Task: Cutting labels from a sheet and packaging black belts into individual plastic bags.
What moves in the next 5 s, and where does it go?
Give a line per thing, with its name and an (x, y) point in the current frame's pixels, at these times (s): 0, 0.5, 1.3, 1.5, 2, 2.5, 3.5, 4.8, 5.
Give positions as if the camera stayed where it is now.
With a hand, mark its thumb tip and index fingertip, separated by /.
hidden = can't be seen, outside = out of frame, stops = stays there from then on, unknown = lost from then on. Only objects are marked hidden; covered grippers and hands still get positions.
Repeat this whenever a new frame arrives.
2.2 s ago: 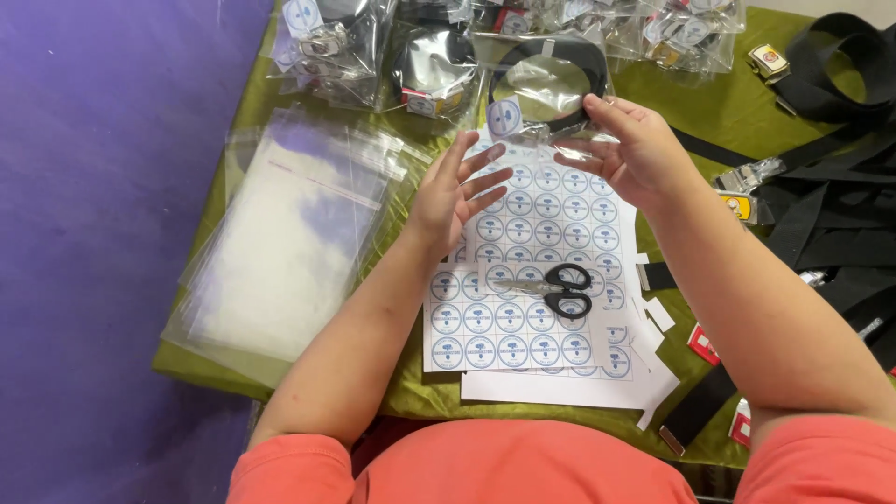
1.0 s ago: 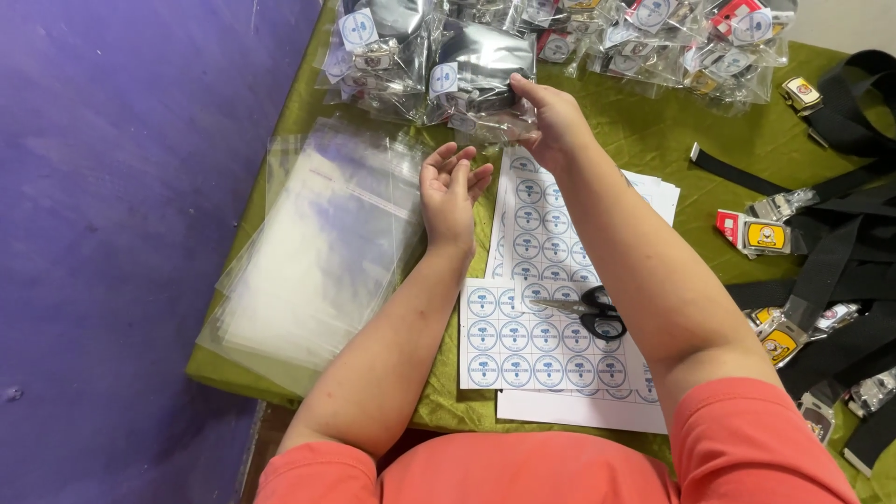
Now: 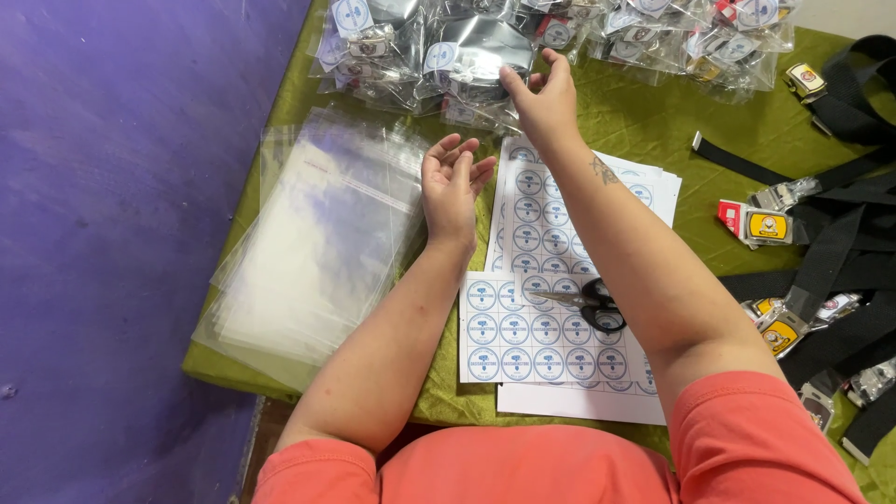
coiled black belt in labeled plastic bag: (479, 62) (509, 87) stops
black belt with yellow buckle and red tag: (788, 227) (788, 227) (788, 227) (792, 233) (791, 232) (761, 198) (748, 123) (658, 106) (659, 136)
cut sheet of round blue labels: (543, 330) (543, 330) (557, 333) (568, 310) (590, 318) stops
left hand: (465, 155)/(457, 141) (470, 157)/(465, 141) (537, 323)/(552, 257) (546, 300)/(556, 252) (648, 269)/(650, 217) (645, 240)/(658, 162) (558, 168)/(564, 128) (468, 124)/(479, 103) (602, 203)/(590, 86)
right hand: (505, 69)/(544, 52) (520, 68)/(547, 28) (779, 276)/(782, 249) (775, 266)/(785, 228) (778, 252)/(781, 217) (729, 214)/(751, 178) outside/(862, 133) (792, 138)/(791, 116) (766, 151)/(755, 154)

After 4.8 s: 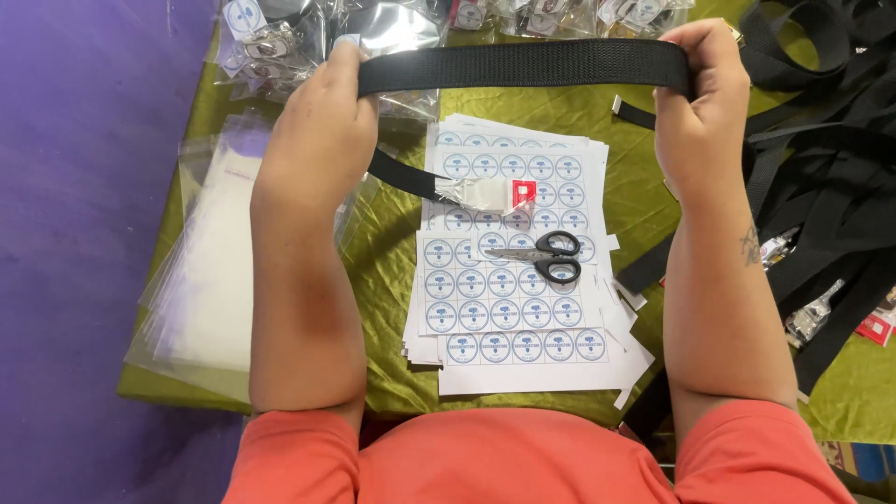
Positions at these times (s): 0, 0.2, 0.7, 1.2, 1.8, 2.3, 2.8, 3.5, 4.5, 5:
black belt with yellow buckle and red tag: (521, 63) (538, 95) (526, 118) (510, 95) (543, 156) (548, 151) (529, 138) (534, 134) (555, 172) (489, 235)
left hand: (349, 104)/(361, 82) (493, 167)/(459, 51) (479, 154)/(483, 106) (362, 136)/(367, 96) (533, 203)/(533, 148) (526, 177)/(531, 150) (459, 169)/(467, 150) (453, 174)/(459, 167) (517, 199)/(534, 185) (463, 181)/(484, 158)
right hand: (671, 83)/(663, 61) (652, 100)/(640, 103) (632, 116)/(620, 106) (711, 91)/(710, 70) (687, 58)/(667, 66) (707, 53)/(687, 60) (650, 134)/(643, 94) (647, 130)/(638, 113) (640, 154)/(621, 145) (626, 133)/(605, 118)

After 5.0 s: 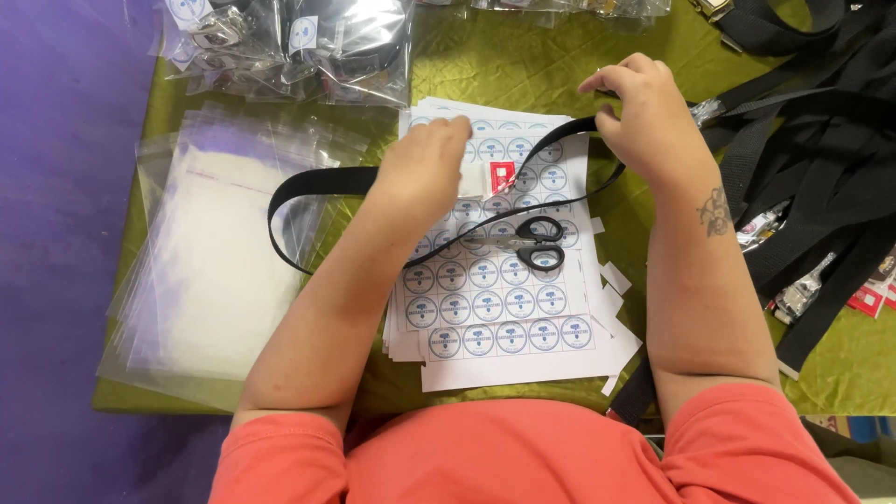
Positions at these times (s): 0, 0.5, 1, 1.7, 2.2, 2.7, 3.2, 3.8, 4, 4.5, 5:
black belt with yellow buckle and red tag: (469, 224) (455, 216) (460, 226) (476, 181) (481, 166) (486, 194) (485, 209) (492, 212) (496, 200) (495, 193) (478, 183)
left hand: (438, 168)/(459, 143) (412, 160)/(423, 154) (455, 153)/(454, 133) (414, 141)/(450, 126) (368, 151)/(393, 145) (360, 143)/(401, 130) (453, 140)/(469, 133) (475, 180)/(479, 156) (467, 159)/(467, 151) (438, 160)/(467, 153) (431, 142)/(449, 141)
right hand: (606, 109)/(584, 94) (527, 158)/(535, 152) (542, 164)/(518, 120) (534, 174)/(529, 186) (512, 175)/(546, 141) (537, 139)/(514, 144) (491, 161)/(476, 173) (498, 162)/(480, 159) (550, 136)/(508, 110) (545, 128)/(504, 94) (534, 129)/(537, 118)

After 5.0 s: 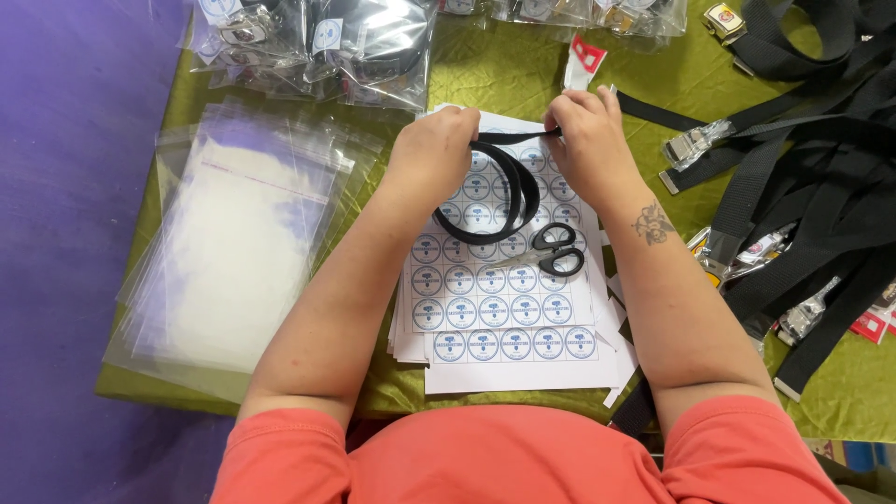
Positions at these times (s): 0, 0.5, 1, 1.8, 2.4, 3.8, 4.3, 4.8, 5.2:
black belt with yellow buckle and red tag: (490, 189) (492, 172) (503, 166) (498, 157) (519, 150) (530, 171) (521, 153) (523, 149) (515, 162)
left hand: (447, 146)/(464, 146) (437, 144)/(442, 139) (447, 147)/(453, 138) (447, 137)/(451, 131) (493, 199)/(492, 124) (444, 166)/(458, 157) (459, 150)/(470, 146) (463, 154)/(479, 138) (473, 121)/(481, 101)
right hand: (548, 139)/(552, 128) (553, 166)/(580, 148) (572, 177)/(574, 158) (530, 190)/(545, 186) (538, 187)/(547, 186) (520, 180)/(531, 186) (540, 182)/(523, 181) (504, 202)/(510, 161) (528, 184)/(525, 184)

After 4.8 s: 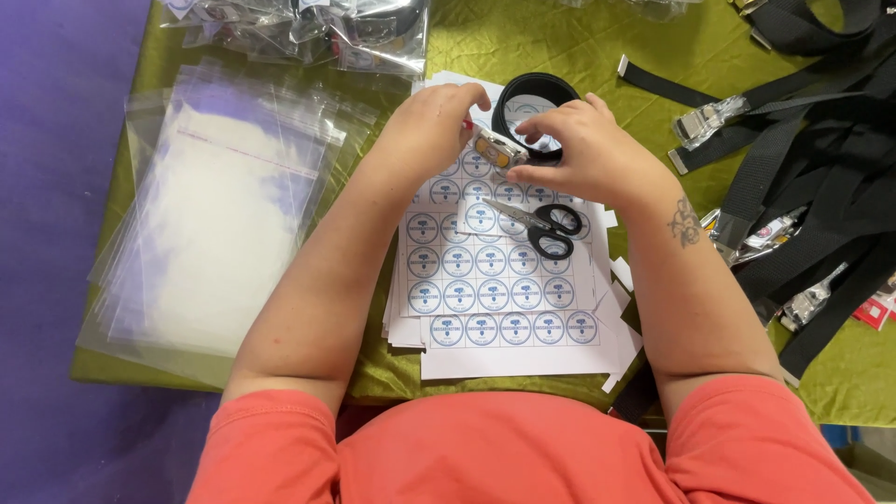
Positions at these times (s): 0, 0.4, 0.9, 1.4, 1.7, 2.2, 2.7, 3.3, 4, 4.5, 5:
black belt with yellow buckle and red tag: (529, 120) (522, 135) (559, 121) (577, 123) (575, 145) (559, 206) (572, 123) (472, 11) (427, 1) (443, 3) (450, 1)
black-handled scissors: (538, 224) (538, 224) (538, 224) (538, 224) (538, 224) (538, 224) (538, 224) (534, 223) (536, 209) (543, 171) (589, 95)
left hand: (465, 126)/(481, 108) (479, 87)/(487, 65) (501, 95)/(503, 36) (499, 112)/(531, 70) (508, 106)/(540, 36) (534, 149)/(527, 174) (548, 64)/(568, 94) outside outside outside (395, 2)/outside
right hand: (508, 178)/(515, 134) (536, 158)/(532, 159) (635, 125)/(593, 122) (659, 87)/(611, 100) (655, 106)/(620, 120) (585, 158)/(547, 162) (647, 26)/(545, 52) (545, 229)/(554, 211) (563, 205)/(565, 209) (557, 193)/(572, 180) (550, 156)/(603, 73)

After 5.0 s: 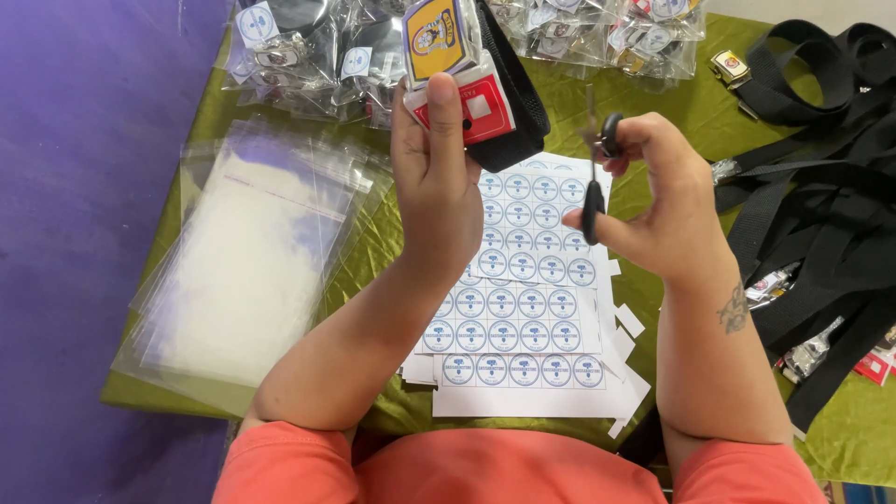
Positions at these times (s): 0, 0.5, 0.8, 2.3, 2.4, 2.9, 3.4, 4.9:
black belt with yellow buckle and red tag: (479, 87) (486, 96) (493, 98) (532, 197) (529, 196) (531, 187) stops
black-handled scissors: (595, 165) (573, 170) (575, 171) (589, 205) stops
clear empty plastic bag: (259, 266) (259, 266) (259, 266) (259, 266) (259, 266) (259, 266) (259, 266) (453, 209)
left hand: (438, 92)/(447, 60) (447, 90)/(464, 67) (451, 93)/(470, 65) (523, 228)/(525, 216) (503, 229)/(513, 216) (505, 216)/(510, 167) (370, 129)/(358, 100) (549, 274)/(535, 191)
right hand: (561, 212)/(607, 145) (567, 211)/(608, 163) (579, 205)/(608, 168) (601, 223)/(610, 209) (605, 215)/(611, 204) (582, 194)/(573, 161) (587, 190)/(587, 164) (537, 164)/(518, 167)

